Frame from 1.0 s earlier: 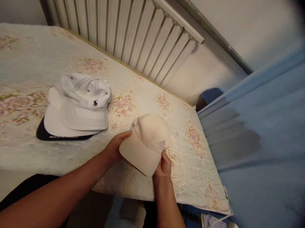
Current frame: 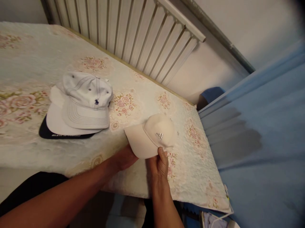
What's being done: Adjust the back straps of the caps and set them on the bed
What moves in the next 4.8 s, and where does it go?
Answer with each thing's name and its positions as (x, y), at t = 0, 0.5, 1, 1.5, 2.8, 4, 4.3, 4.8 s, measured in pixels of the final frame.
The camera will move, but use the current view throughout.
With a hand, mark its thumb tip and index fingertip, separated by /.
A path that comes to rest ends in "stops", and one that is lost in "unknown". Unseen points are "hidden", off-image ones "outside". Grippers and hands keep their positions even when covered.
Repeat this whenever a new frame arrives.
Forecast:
beige baseball cap: (152, 136) (153, 136) (159, 133) (152, 133) (145, 131) (155, 130) (148, 132) (150, 133)
right hand: (160, 147)/(162, 138) (160, 146)/(158, 139) (180, 146)/(181, 140) (156, 148)/(163, 138) (175, 148)/(169, 147) (163, 150)/(166, 140) (147, 151)/(147, 144) (175, 144)/(168, 135)

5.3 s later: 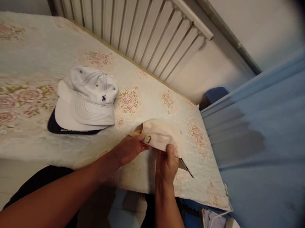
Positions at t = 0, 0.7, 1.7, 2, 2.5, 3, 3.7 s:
beige baseball cap: (161, 137) (156, 134) (157, 132) (155, 133) (161, 135) (195, 123) (195, 125)
left hand: (146, 135)/(151, 130) (147, 138)/(154, 134) (145, 132)/(150, 130) (142, 129)/(148, 124) (141, 126)/(148, 126) (142, 135)/(144, 133) (142, 136)/(143, 134)
right hand: (169, 144)/(168, 139) (181, 142)/(173, 134) (159, 142)/(159, 133) (178, 156)/(174, 147) (176, 165)/(177, 156) (194, 146)/(198, 142) (192, 142)/(195, 139)

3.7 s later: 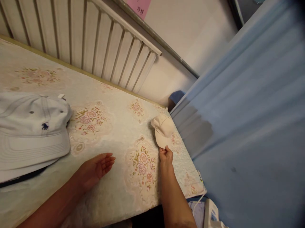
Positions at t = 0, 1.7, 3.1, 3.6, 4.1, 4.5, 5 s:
beige baseball cap: (163, 130) (155, 139) stops
white cap with navy polo logo: (32, 125) (32, 125) (32, 125) (30, 128) (71, 108) (106, 133) (128, 154)
left hand: (110, 157)/(110, 154) (111, 159)/(111, 157) (89, 154)/(93, 154) (91, 159)/(90, 161) unknown

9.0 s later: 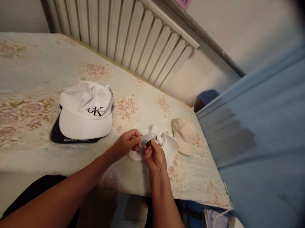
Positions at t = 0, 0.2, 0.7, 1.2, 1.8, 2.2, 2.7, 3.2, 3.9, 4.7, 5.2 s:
left hand: (143, 138)/(139, 141) (146, 145)/(142, 145) (149, 146)/(144, 145) (147, 142)/(143, 144) (144, 139)/(141, 142) (144, 145)/(137, 149) (144, 146)/(138, 150) (144, 147)/(138, 152) (145, 146)/(140, 150) (147, 146)/(141, 150) (147, 146)/(141, 150)
right hand: (151, 138)/(150, 143) (151, 139)/(151, 144) (149, 142)/(148, 146) (148, 143)/(147, 147) (151, 141)/(151, 146) (153, 140)/(155, 145) (154, 139)/(156, 144) (155, 139)/(156, 145) (154, 139)/(156, 147) (152, 140)/(153, 145) (154, 140)/(153, 147)

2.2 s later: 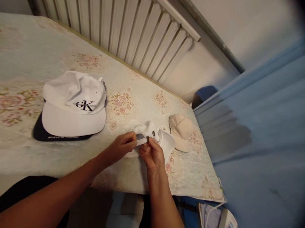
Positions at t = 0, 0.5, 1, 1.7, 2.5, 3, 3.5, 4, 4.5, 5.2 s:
left hand: (138, 143)/(131, 147) (139, 144)/(133, 148) (139, 145)/(133, 150) (139, 144)/(134, 148) (142, 144)/(135, 148) stops

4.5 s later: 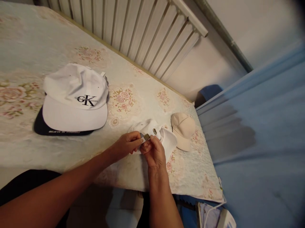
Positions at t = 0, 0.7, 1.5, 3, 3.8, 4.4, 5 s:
left hand: (144, 141)/(139, 145) (144, 141)/(139, 146) (145, 141)/(140, 145) (144, 138)/(142, 140) (144, 138)/(142, 141) (141, 137)/(139, 140) (143, 139)/(139, 141)
right hand: (150, 135)/(151, 144) (150, 136)/(154, 142) (150, 137)/(151, 134) (152, 136)/(149, 135) (150, 137)/(147, 135) (146, 138)/(142, 137) (146, 138)/(148, 136)

